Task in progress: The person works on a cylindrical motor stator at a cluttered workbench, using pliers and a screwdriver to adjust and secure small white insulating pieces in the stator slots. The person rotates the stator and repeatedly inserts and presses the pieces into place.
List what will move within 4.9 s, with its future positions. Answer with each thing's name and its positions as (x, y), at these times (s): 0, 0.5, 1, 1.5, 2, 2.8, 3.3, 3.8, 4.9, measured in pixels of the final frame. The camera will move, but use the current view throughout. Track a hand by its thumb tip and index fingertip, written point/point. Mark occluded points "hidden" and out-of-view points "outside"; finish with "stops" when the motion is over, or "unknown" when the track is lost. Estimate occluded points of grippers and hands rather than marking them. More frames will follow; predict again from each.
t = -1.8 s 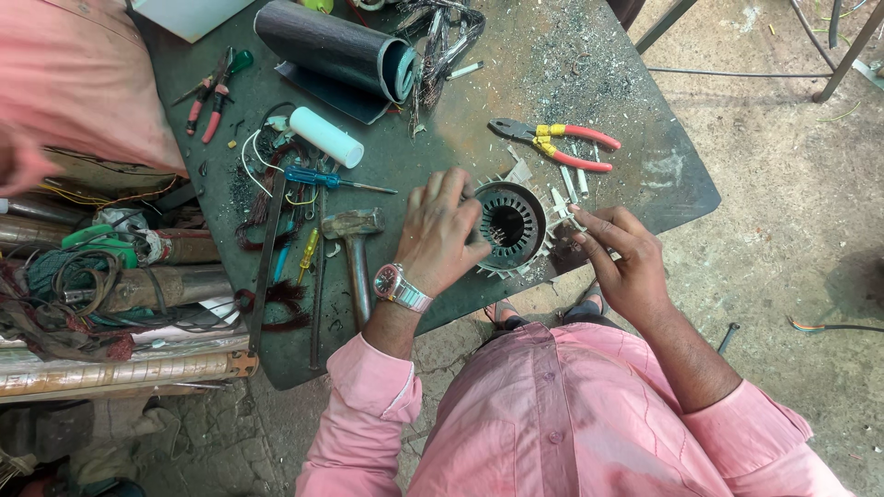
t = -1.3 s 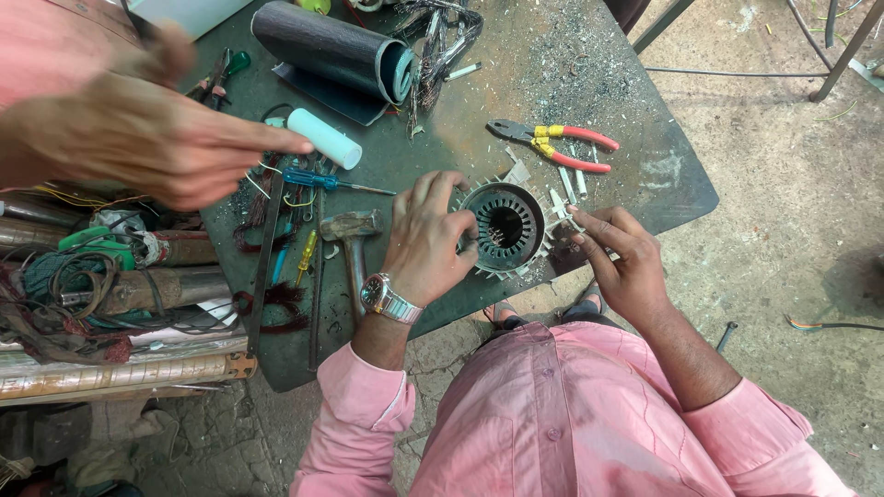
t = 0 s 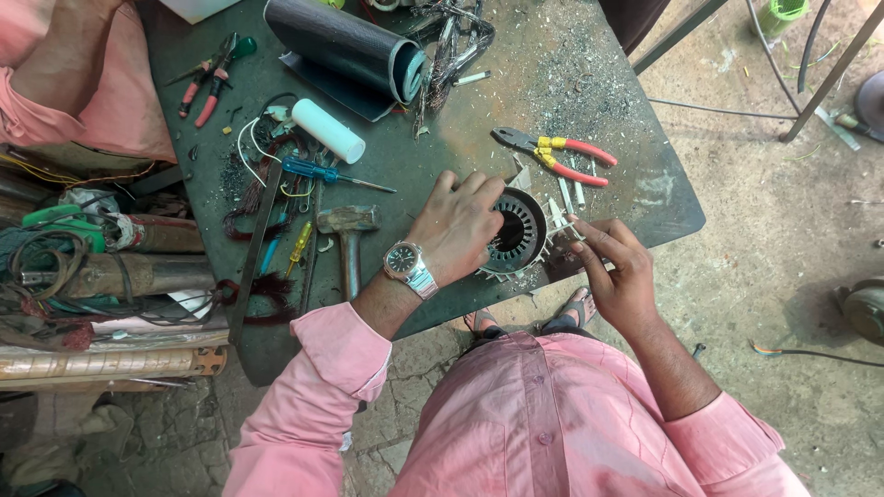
yellow-handled screwdriver: (300, 246) (300, 246) (300, 246) (300, 246) (300, 246) (300, 246) (300, 246) hidden (510, 285)
left hand: (481, 247)/(482, 232) (474, 234)/(470, 211) (423, 226)/(416, 218) (397, 217)/(394, 209) (514, 252)/(518, 242) (525, 251)/(518, 243) (529, 257)/(518, 241) (330, 214)/(304, 192) (495, 297)/(482, 266)
right hand: (577, 245)/(571, 219) (576, 245)/(572, 221) (575, 244)/(570, 220) (572, 244)/(574, 226) (575, 256)/(576, 232) (576, 257)/(574, 228) (576, 261)/(576, 237) (576, 256)/(575, 239) (523, 287)/(518, 269)

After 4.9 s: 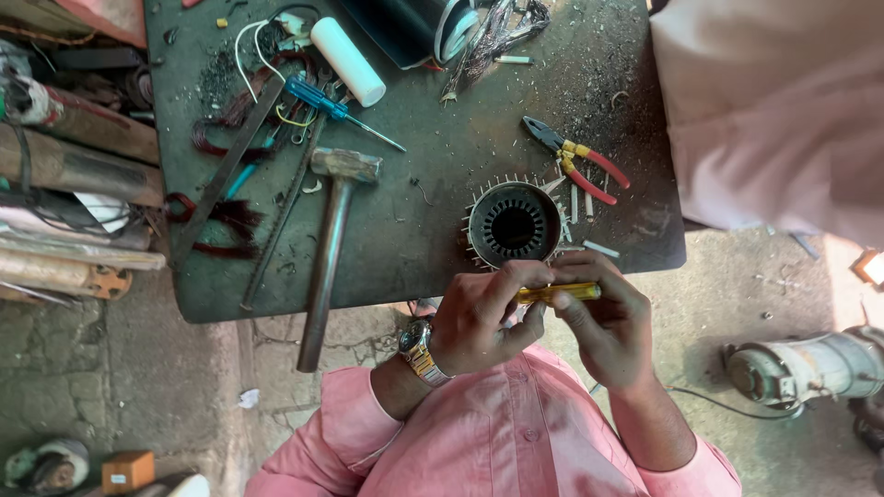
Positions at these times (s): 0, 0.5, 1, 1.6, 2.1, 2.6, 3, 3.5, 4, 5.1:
yellow-handled screwdriver: (550, 293) (580, 247) (572, 248) (571, 246) (572, 247) (571, 244) (568, 241) (569, 227) (579, 231) (604, 281)
cylindrical motor stator: (514, 226) (506, 232) (519, 228) (522, 227) (525, 228) (525, 227) (527, 228) (530, 227) (527, 231) (511, 257)
left hand: (545, 304)/(546, 268) (490, 201)/(482, 171) (496, 191)/(500, 169) (495, 195)/(501, 170) (493, 195)/(500, 170) (493, 197)/(500, 173) (493, 200)/(501, 174) (494, 202)/(500, 178) (490, 205)/(497, 184) (498, 233)/(505, 220)
right hand: (559, 297)/(556, 278) (558, 250)/(595, 221) (553, 247)/(583, 218) (557, 251)/(576, 227) (558, 252)/(582, 230) (560, 249)/(578, 225) (556, 244)/(578, 218) (553, 226)/(579, 200) (572, 229)/(605, 203) (573, 254)/(591, 235)

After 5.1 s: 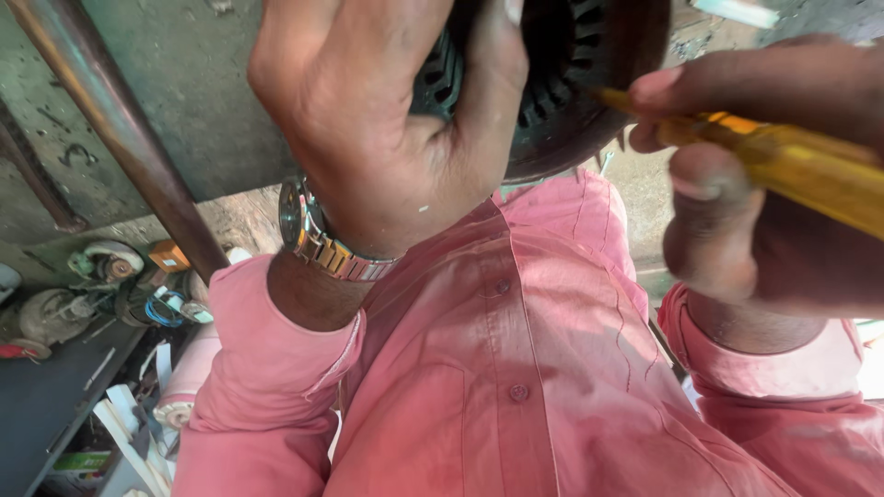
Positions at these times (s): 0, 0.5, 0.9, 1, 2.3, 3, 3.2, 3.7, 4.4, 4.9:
yellow-handled screwdriver: (767, 149) (820, 139) (844, 139) (853, 121) outside (642, 117) (617, 119) (849, 4) (768, 107) (780, 100)
cylindrical motor stator: (532, 48) (543, 30) (543, 40) (546, 45) (517, 54) (474, 42) (472, 45) (517, 82) (540, 54) (544, 54)
left hand: (469, 15)/outside (518, 133)/(558, 85) (535, 134)/(571, 95) (542, 147)/(573, 104) (517, 157)/(553, 97) (478, 132)/(476, 101) (475, 135)/(473, 105) (566, 196)/outside (568, 185)/outside (575, 185)/outside
right hand: (721, 101)/(829, 14) (760, 124)/(865, 31) (781, 123)/(864, 30) (783, 123)/(861, 33) (875, 93)/outside (617, 126)/(719, 64) (596, 130)/(675, 72) (803, 28)/outside (720, 115)/(882, 46) (746, 109)/outside

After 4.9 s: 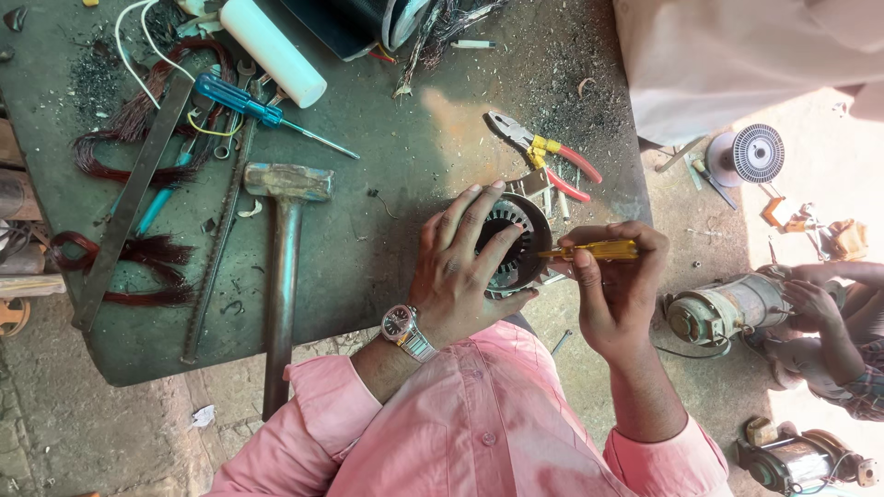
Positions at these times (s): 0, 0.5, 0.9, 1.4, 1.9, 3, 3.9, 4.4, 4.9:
yellow-handled screwdriver: (591, 251) (573, 255) (602, 265) (586, 265) (560, 295) (595, 299) (601, 249) (614, 278) (609, 289)
left hand: (529, 295)/(518, 224) (531, 295)/(519, 225) (533, 295)/(519, 229) (533, 292)/(518, 227) (531, 299)/(510, 187) (531, 304)/(516, 186) (527, 298)/(513, 187) (528, 303)/(515, 188) (515, 316)/(512, 191)
right hand: (583, 256)/(614, 232) (566, 265)/(580, 248) (590, 264)/(628, 250) (564, 260)/(602, 248) (550, 284)/(569, 300) (577, 291)/(612, 292) (593, 239)/(612, 224) (613, 270)/(644, 269) (593, 292)/(630, 287)

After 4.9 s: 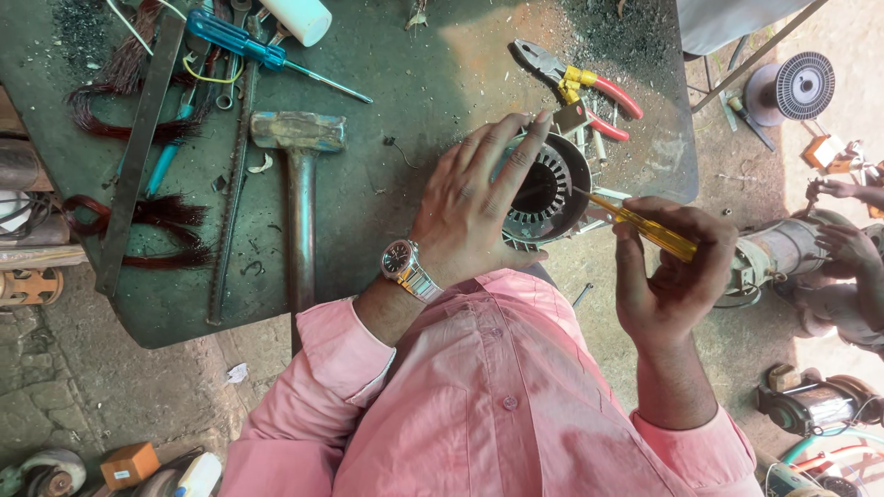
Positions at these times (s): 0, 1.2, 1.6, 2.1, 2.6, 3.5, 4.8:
yellow-handled screwdriver: (646, 226) (608, 235) (577, 224) (576, 239) (599, 242) (625, 164) (618, 159)
cylindrical motor stator: (539, 186) (524, 185) stops
left hand: (540, 261)/(537, 116) (541, 262)/(516, 137) (544, 263)/(547, 127) (546, 251)/(537, 123) (543, 256)/(533, 122) stops
right hand: (628, 231)/(672, 222) (593, 221)/(619, 227) (584, 236)/(582, 237) (563, 250)/(568, 262) (602, 244)/(607, 240) (616, 150)/(624, 158) (615, 154)/(620, 163)

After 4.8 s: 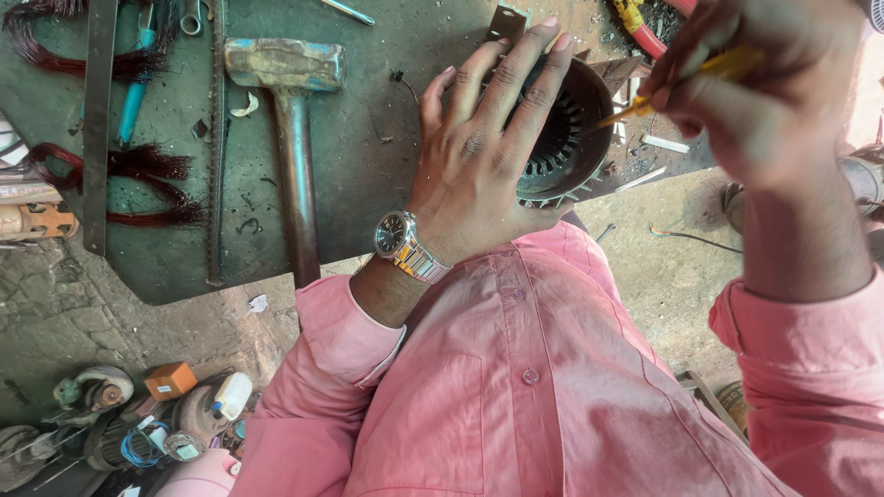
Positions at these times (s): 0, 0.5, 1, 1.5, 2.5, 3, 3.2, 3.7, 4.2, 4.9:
yellow-handled screwdriver: (684, 87) (674, 91) (694, 120) (688, 112) (690, 116) (693, 128) (685, 123) (667, 103) (696, 80) (673, 144)
cylindrical motor stator: (547, 127) (547, 126) (549, 132) (549, 130) (540, 128) (561, 143) (565, 144) (544, 138) (556, 151) (546, 149)
left hand: (571, 214)/(563, 43) (577, 210)/(565, 44) (573, 213)/(567, 47) (575, 211)/(565, 45) (570, 200)/(553, 43) (572, 219)/(589, 36) (579, 220)/(594, 33) (589, 241)/(554, 45) (622, 219)/(561, 45) (607, 215)/(564, 150)
right hand: (680, 79)/(685, 92) (702, 63)/(688, 43) (685, 106)/(700, 90) (675, 94)/(685, 91) (715, 101)/(717, 99) (676, 110)/(682, 100) (687, 91)/(681, 85) (670, 82)/(662, 70) (727, 1)/outside (686, 124)/(681, 110)

